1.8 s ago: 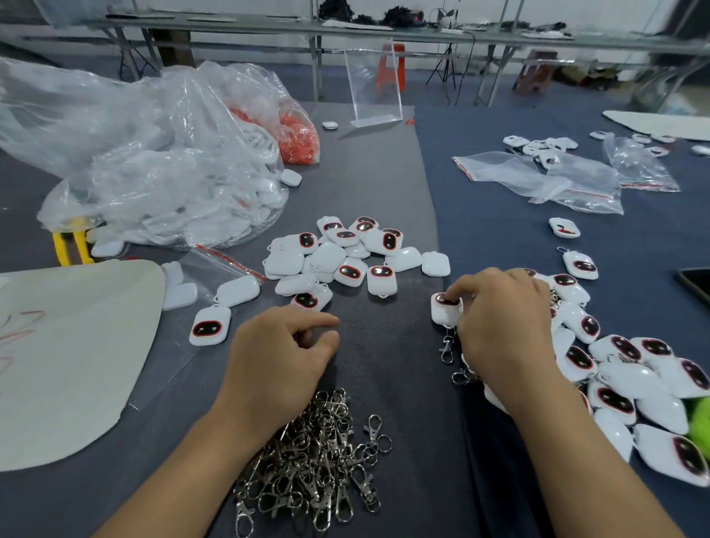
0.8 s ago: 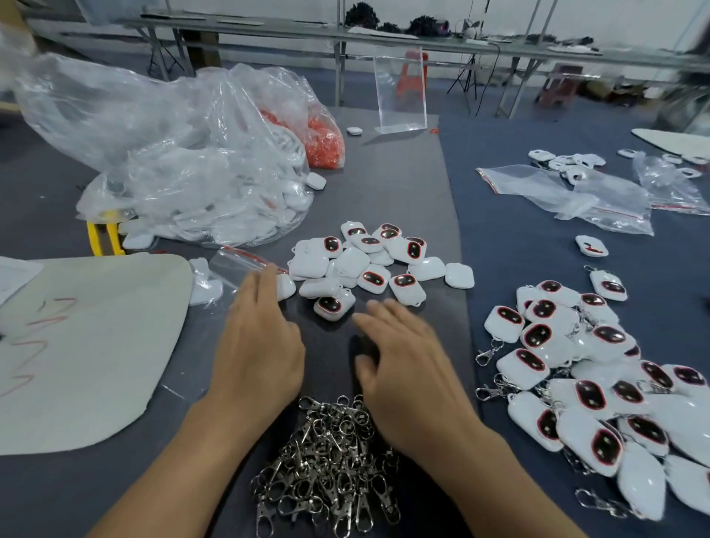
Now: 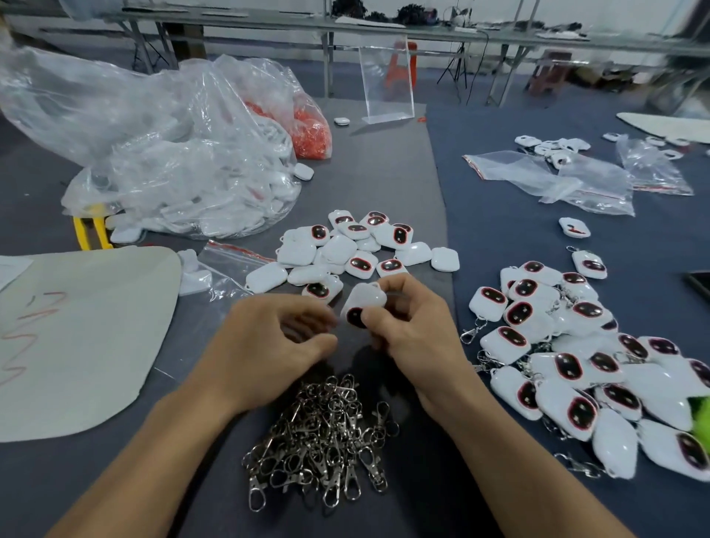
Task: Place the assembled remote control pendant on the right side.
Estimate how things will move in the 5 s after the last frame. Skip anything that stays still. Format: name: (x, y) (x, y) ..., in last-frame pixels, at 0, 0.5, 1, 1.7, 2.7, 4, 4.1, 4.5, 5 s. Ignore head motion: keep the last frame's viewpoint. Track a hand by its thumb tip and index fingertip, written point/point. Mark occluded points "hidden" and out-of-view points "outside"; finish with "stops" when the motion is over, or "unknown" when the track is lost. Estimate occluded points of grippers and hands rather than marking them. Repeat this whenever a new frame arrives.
white remote pendant with black and red panel: (362, 305) (375, 306) (379, 333) (388, 333) (395, 326) (391, 331) (392, 329) (408, 308) (382, 328)
silver metal swivel clasp: hidden (346, 346) (335, 337) (347, 335) (355, 332) (354, 351) (351, 346) (353, 347) (358, 349)
left hand: (339, 343)/(344, 313) (340, 349)/(348, 344) (337, 327)/(340, 311) (348, 321)/(354, 308) (352, 335)/(357, 336) (344, 350)/(351, 350) (343, 346)/(349, 349) (356, 355)/(344, 354) (357, 358)/(372, 343)
right hand: (354, 314)/(364, 301) (375, 302)/(368, 286) (335, 352)/(342, 332) (350, 337)/(352, 335) (358, 330)/(363, 331) (348, 349)/(350, 348) (348, 344)/(351, 342) (391, 319)/(400, 293) (379, 329)/(383, 311)

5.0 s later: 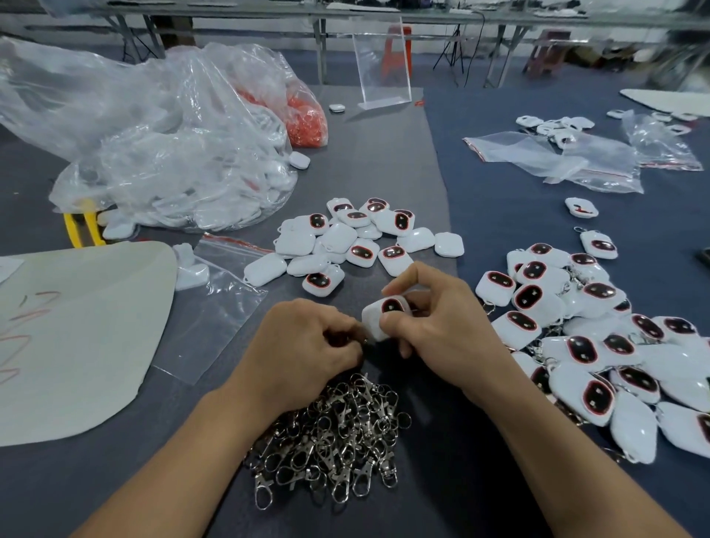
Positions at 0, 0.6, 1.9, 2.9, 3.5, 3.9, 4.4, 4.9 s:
white remote pendant with black and red panel: (386, 317) (386, 324) (402, 312) (406, 338) (419, 321) (422, 316) (418, 317) hidden
silver metal swivel clasp: (362, 341) (361, 342) (382, 358) (370, 334) (373, 318) (371, 305) (367, 320) (371, 323)
left hand: (362, 350)/(376, 334) (359, 345)/(372, 336) (391, 359)/(395, 354) (365, 313)/(371, 305) (368, 320)/(377, 310) (365, 310)/(373, 304) (360, 316)/(373, 309) (366, 331)/(372, 327)
right hand: (383, 318)/(386, 300) (385, 321)/(381, 311) (401, 312)/(390, 291) (371, 322)/(370, 313) (376, 320)/(375, 318) (371, 310)/(372, 310) (372, 310)/(366, 307) (368, 316)/(361, 307)

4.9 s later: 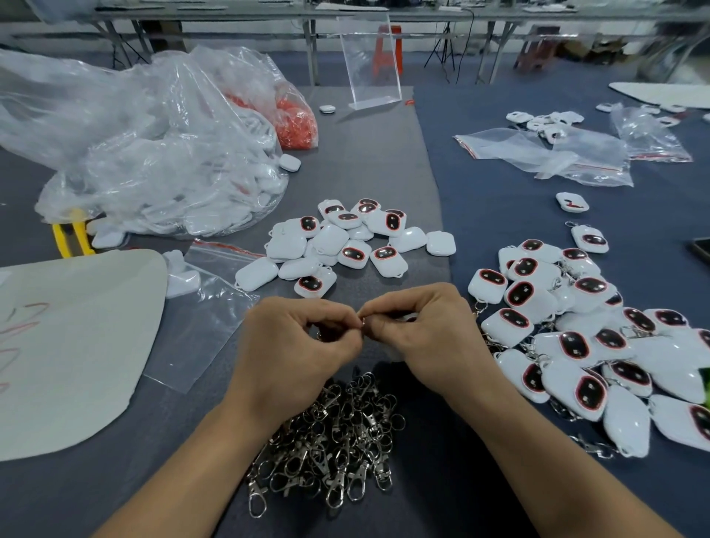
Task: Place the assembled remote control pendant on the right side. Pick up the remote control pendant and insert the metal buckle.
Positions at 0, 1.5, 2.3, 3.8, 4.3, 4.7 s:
silver metal swivel clasp: (363, 325) (361, 340) (359, 341) (353, 330) (352, 328) (330, 327)
left hand: (358, 333)/(364, 329) (364, 353)/(371, 346) (363, 355)/(375, 347) (370, 350)/(373, 343) (366, 353)/(369, 352) (367, 332)/(371, 307)
right hand: (360, 318)/(352, 310) (385, 333)/(366, 311) (379, 326)/(383, 301) (371, 350)/(377, 324) (375, 343)/(377, 321) (386, 318)/(387, 299)

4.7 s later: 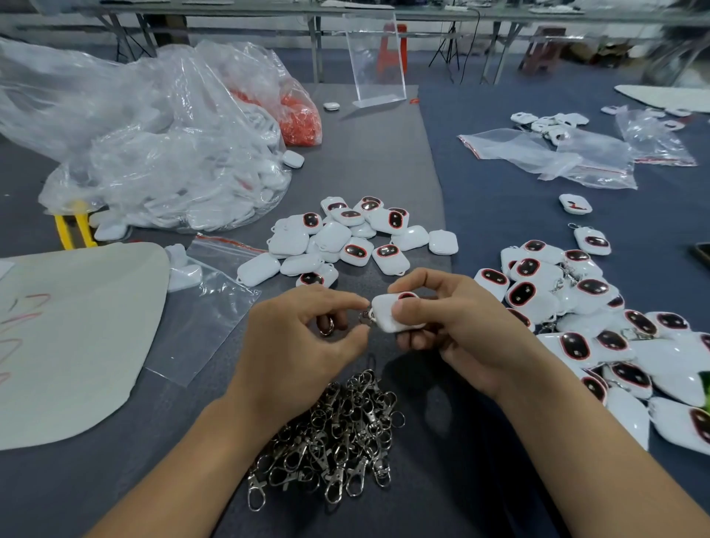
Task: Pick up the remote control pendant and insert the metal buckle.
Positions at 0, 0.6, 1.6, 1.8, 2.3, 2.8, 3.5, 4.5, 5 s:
white remote pendant with black and red panel: (397, 312) (396, 312) (387, 311) (389, 311) (372, 305) (387, 301) (388, 297) (377, 305) (397, 298)
silver metal swivel clasp: (332, 323) (356, 318) (335, 324) (335, 324) (332, 329) (353, 312) (342, 320) (338, 336) (345, 314)
left hand: (368, 329)/(372, 305) (369, 321)/(370, 312) (346, 316)/(362, 307) (350, 315)/(361, 304) (349, 310)/(338, 332) (373, 318)/(372, 307) (370, 318)/(373, 315) (353, 331)/(347, 346) (369, 314)/(368, 304)
right hand: (387, 316)/(388, 297) (384, 317)/(386, 295) (379, 301)/(372, 298) (379, 301)/(372, 296) (359, 308)/(354, 297) (382, 292)/(372, 286) (389, 285)/(383, 273) (373, 295)/(367, 284) (395, 277)/(406, 283)

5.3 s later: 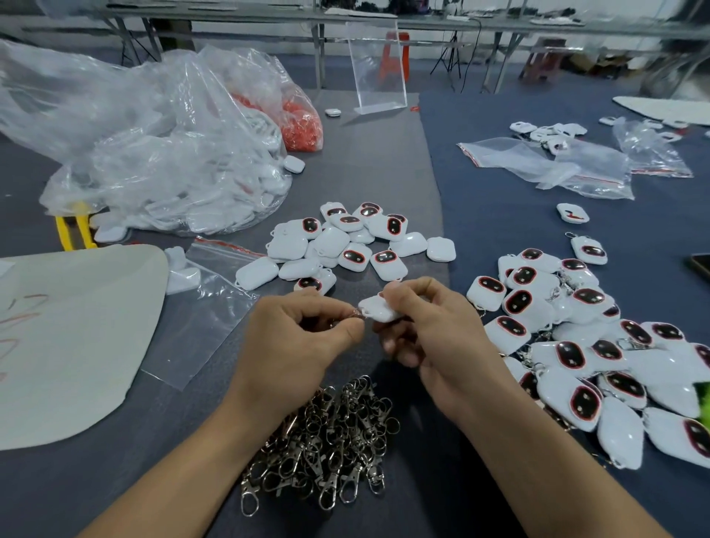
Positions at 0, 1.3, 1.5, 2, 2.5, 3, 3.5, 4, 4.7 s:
white remote pendant with black and red panel: (382, 307) (457, 315) stops
silver metal swivel clasp: (344, 318) (474, 349) (474, 349) (474, 349) (474, 349) (474, 349) (474, 349) hidden hidden
white remote pendant with black and red panel: (388, 265) (388, 265) (384, 265) (371, 306) (381, 312) (387, 320) (386, 316) (402, 308) (396, 316)
silver metal swivel clasp: hidden (341, 321) (337, 316) (336, 323) (340, 328) (349, 323) (342, 319) (356, 315) (357, 332)
left hand: (365, 322)/(363, 318) (329, 316)/(348, 303) (334, 318)/(340, 305) (322, 316)/(331, 310) (339, 318)/(340, 317) (347, 324)/(355, 313) (340, 318)/(350, 299) (348, 314)/(350, 301) (352, 335)/(360, 332)
right hand: (382, 289)/(393, 295) (350, 325)/(340, 310) (363, 297)/(376, 243) (361, 318)/(364, 296) (349, 319)/(354, 305) (353, 323)/(354, 319) (345, 321)/(347, 319) (361, 309)/(360, 311) (357, 317)/(351, 318)

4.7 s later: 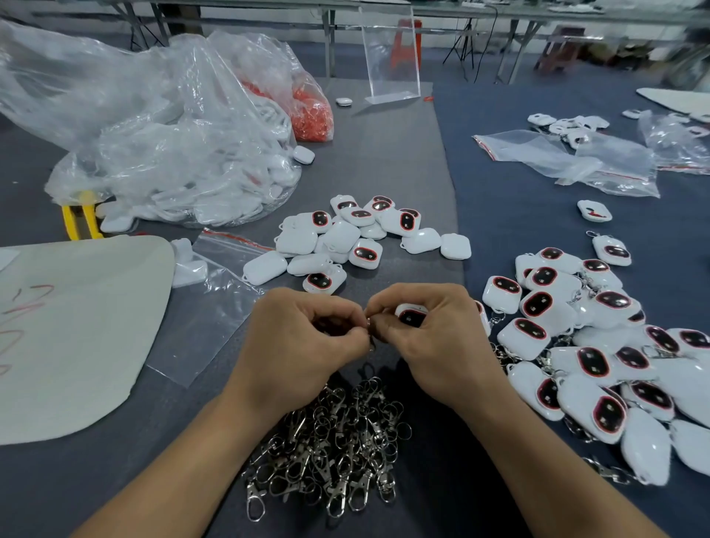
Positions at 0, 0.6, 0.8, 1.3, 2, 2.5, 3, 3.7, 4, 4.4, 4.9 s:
white remote pendant with black and red panel: (412, 316) (405, 317) (405, 305) (385, 314) (388, 327) (394, 311) (397, 309) (386, 298) (384, 297) (380, 297) (392, 300)
silver metal swivel clasp: (369, 332) (346, 308) (357, 331) (359, 332) (360, 338) (365, 320) (371, 323) (360, 332) (348, 325) (342, 309) (359, 298)
left hand: (365, 335)/(372, 332) (344, 317)/(344, 319) (354, 347)/(350, 343) (363, 345)/(375, 335) (362, 343)/(375, 329) (368, 326)/(370, 311) (380, 318)/(373, 305) (369, 314)/(367, 305) (362, 309)/(360, 305) (367, 313)/(372, 306) (362, 300)/(369, 307)
right hand: (368, 315)/(363, 317) (373, 288)/(377, 301) (390, 301)/(388, 288) (382, 319)/(372, 303) (383, 332)/(373, 317) (393, 312)/(382, 303) (394, 314)/(379, 302) (380, 307)/(370, 284) (378, 307)/(367, 284) (373, 301)/(367, 282) (387, 303)/(376, 286)

